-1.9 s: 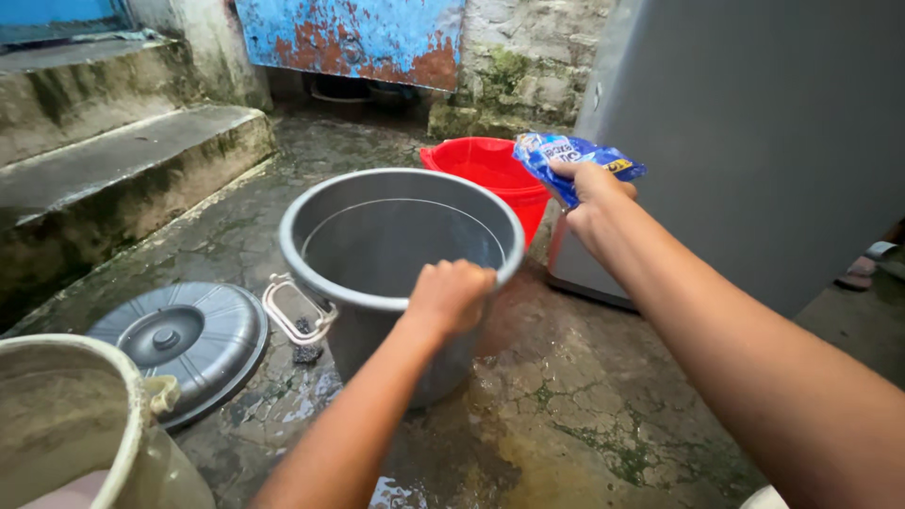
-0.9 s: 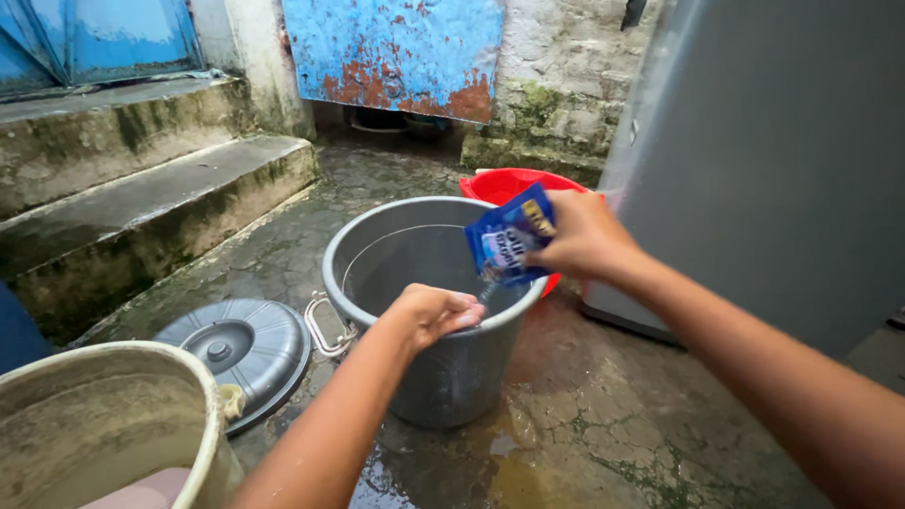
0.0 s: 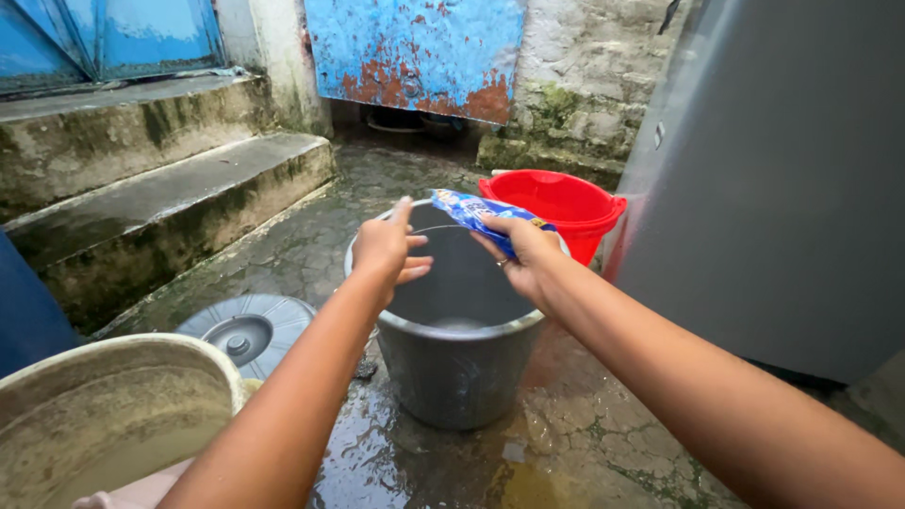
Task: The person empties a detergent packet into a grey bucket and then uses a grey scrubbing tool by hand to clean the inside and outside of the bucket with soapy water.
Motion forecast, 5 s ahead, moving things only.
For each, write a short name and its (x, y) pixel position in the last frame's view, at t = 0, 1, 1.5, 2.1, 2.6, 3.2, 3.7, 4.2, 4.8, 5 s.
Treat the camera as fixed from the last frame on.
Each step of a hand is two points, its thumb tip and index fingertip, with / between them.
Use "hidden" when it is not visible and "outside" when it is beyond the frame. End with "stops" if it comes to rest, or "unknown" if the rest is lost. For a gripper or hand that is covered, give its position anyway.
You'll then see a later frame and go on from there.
blue and white detergent packet: (491, 219) (284, 275) (474, 218) (638, 381) (662, 414) (640, 441) stops
left hand: (405, 212)/(410, 233) (268, 231)/(259, 226) (462, 190)/(457, 179) (632, 347)/(635, 336) (635, 387)/(639, 379) (560, 418)/(572, 384) (423, 460)/(430, 454) (376, 411)/(378, 392) (370, 402)/(382, 375) (370, 398)/(384, 374)
right hand: (487, 215)/(492, 220) (434, 276)/(449, 256) (517, 213)/(543, 147) (665, 360)/(664, 356) (689, 393)/(684, 380) (620, 421)/(608, 406) (488, 470)/(472, 459) (399, 448)/(385, 417) (401, 459)/(387, 442) (398, 459)/(384, 439)

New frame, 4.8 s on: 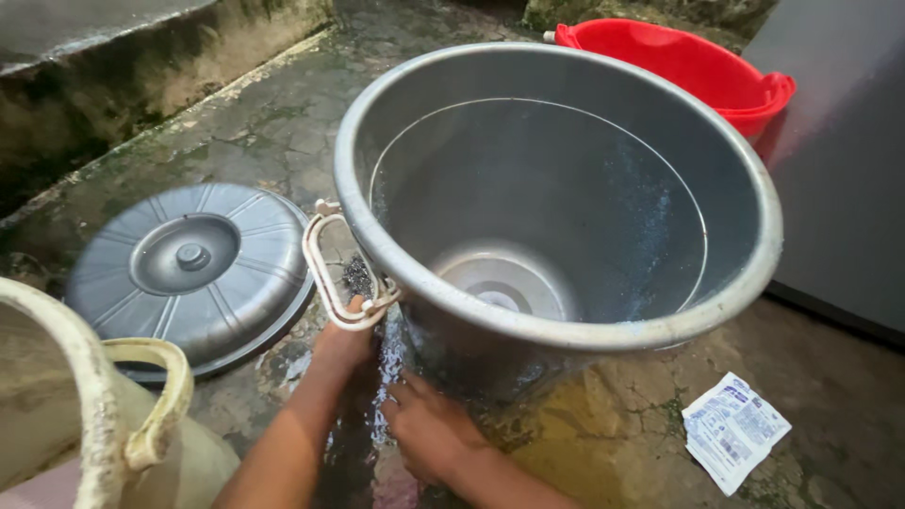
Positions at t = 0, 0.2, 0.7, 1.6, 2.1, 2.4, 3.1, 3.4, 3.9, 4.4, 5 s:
grey steel wool scrubber: (358, 277) (358, 277) (361, 329) (413, 436) (420, 432) (397, 419) (356, 437) (350, 448) (347, 411) (333, 422) (325, 406)
pink plastic mug: (42, 491) (42, 491) (42, 491) (42, 491) (42, 491) (42, 491) outside outside outside outside outside
left hand: (369, 337)/(386, 304) (370, 332)/(389, 303) (368, 359)/(362, 336) (397, 445)/(382, 422) (407, 432)/(419, 403) (390, 402)/(389, 391) (350, 419)/(343, 404) (341, 422)/(337, 409) (324, 401)/(319, 392) (299, 408)/(304, 400) (323, 404)/(315, 383)
right hand: (412, 436)/(393, 410) (407, 435)/(389, 407) (398, 413)/(380, 366) (457, 429)/(442, 405) (443, 438)/(446, 415) (412, 399)/(403, 382) outside/(27, 504) outside outside outside/(41, 135) (453, 414)/(433, 384)

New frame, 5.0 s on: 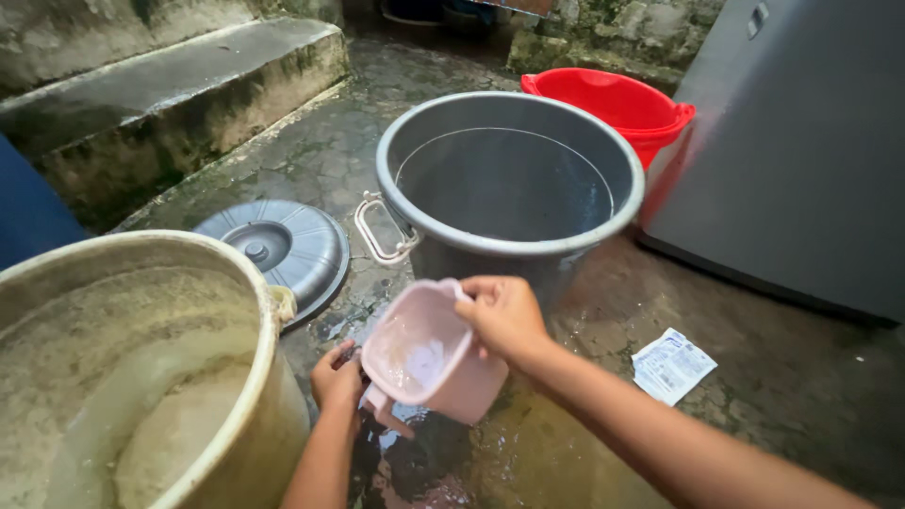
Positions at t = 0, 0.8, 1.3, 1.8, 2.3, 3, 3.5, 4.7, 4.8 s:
grey steel wool scrubber: (359, 361) (395, 400) (402, 378) (398, 376) (385, 340) (401, 332) (411, 321) (506, 227) (530, 219)
pink plastic mug: (433, 353) (465, 355) (461, 352) (491, 379) (580, 393) (605, 390) stops
left hand: (359, 356)/(351, 343) (392, 395)/(382, 394) (403, 376)/(397, 372) (388, 363)/(389, 352) (369, 343)/(368, 329) (379, 332)/(385, 320) (388, 308)/(382, 301) (407, 227)/(405, 213) (408, 225)/(405, 213)
right hand: (459, 308)/(445, 295) (466, 333)/(457, 317) (449, 337)/(442, 320) (508, 343)/(525, 330) (613, 362)/(605, 356) (426, 346)/(411, 303) (428, 343)/(436, 315) (520, 240)/(532, 236) (547, 229)/(556, 228)

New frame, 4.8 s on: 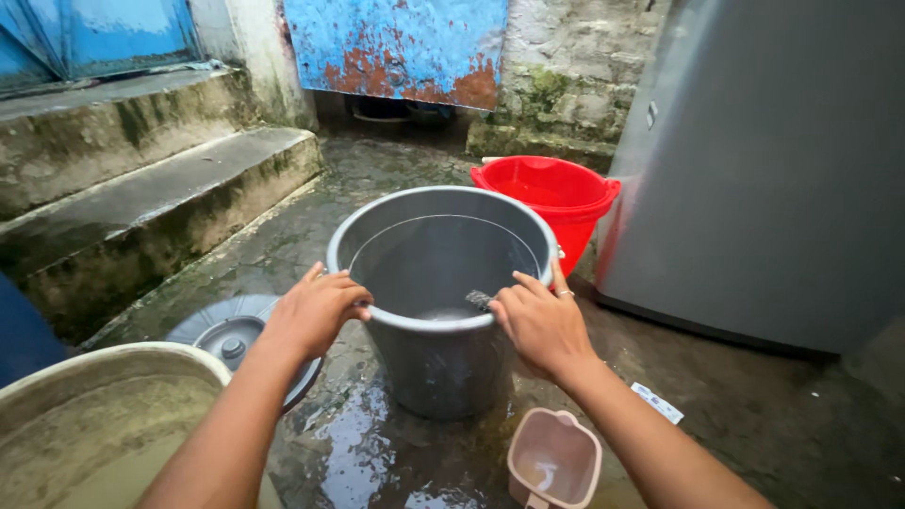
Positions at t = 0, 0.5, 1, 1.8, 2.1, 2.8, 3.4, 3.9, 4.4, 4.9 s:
grey steel wool scrubber: (481, 300) (413, 304) (411, 309) (482, 298) (399, 308) (455, 274) (420, 281) (387, 273) (456, 264) (462, 266)
left hand: (371, 314)/(369, 302) (376, 311)/(374, 301) (372, 309)/(378, 289) (369, 280)/(356, 268) (386, 308)/(387, 298) (363, 306)/(369, 300) (396, 295)/(378, 295) (356, 281)/(363, 276) (395, 289)/(389, 282) (400, 295)/(390, 292)
right hand: (496, 307)/(506, 305) (426, 324)/(444, 320) (429, 322)/(438, 320) (493, 297)/(505, 299) (405, 316)/(417, 321) (462, 273)/(477, 273) (429, 276)/(427, 277) (390, 294)/(397, 272) (459, 254)/(467, 262) (468, 264)/(465, 269)

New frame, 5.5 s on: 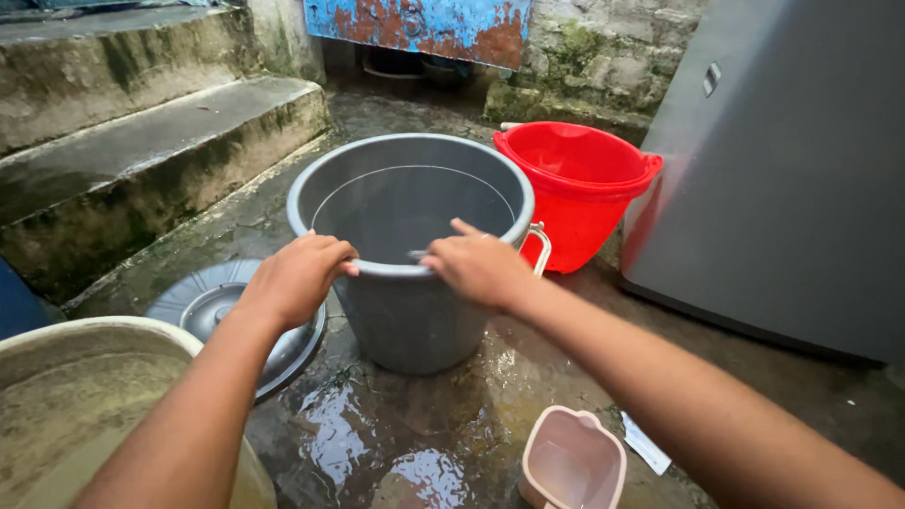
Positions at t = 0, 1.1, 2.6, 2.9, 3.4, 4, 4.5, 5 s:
grey steel wool scrubber: (419, 256) (488, 247) (519, 230) (383, 276) (499, 270) (420, 276) (381, 278) (515, 265)
left hand: (349, 267)/(350, 261) (355, 265)/(335, 223) (357, 256)/(349, 253) (365, 261)/(365, 249) (362, 266)/(363, 253) (361, 264)/(364, 253) (362, 262)/(355, 240) (365, 262)/(358, 239)
right hand: (429, 264)/(440, 260) (492, 227)/(504, 248) (522, 215)/(533, 229) (386, 280)/(401, 276) (505, 263)/(510, 271) (426, 286)/(441, 291) (382, 288)/(397, 280) (524, 252)/(520, 266)

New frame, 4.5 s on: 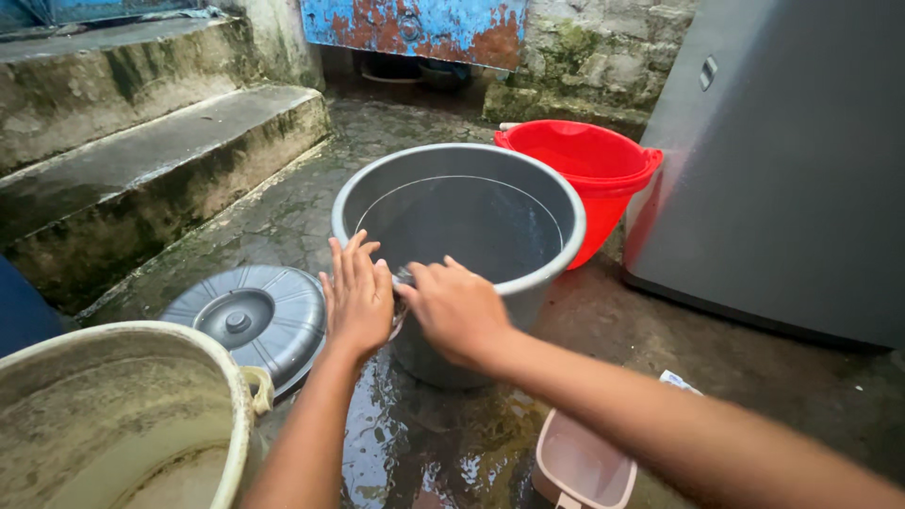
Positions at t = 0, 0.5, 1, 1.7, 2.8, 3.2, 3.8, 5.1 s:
large grey plastic bucket: (458, 257) (458, 257) (448, 255) (440, 250) (427, 258) (427, 258) (427, 258) (420, 248)
grey steel wool scrubber: (404, 277) (532, 262) (504, 261) (461, 260) (446, 279) (520, 236) (513, 240) (570, 229)
left hand: (383, 263)/(374, 242) (385, 263)/(377, 241) (384, 262)/(338, 241) (377, 243)/(347, 218) (352, 272)/(357, 265) (382, 282)/(377, 277) (367, 273)/(369, 262) (366, 254)/(377, 254)
right hand: (406, 287)/(420, 279) (541, 249)/(537, 263) (409, 290)/(424, 290) (463, 272)/(459, 253) (475, 304)/(442, 260) (548, 248)/(512, 222) (544, 242)/(510, 221) (587, 231)/(575, 208)

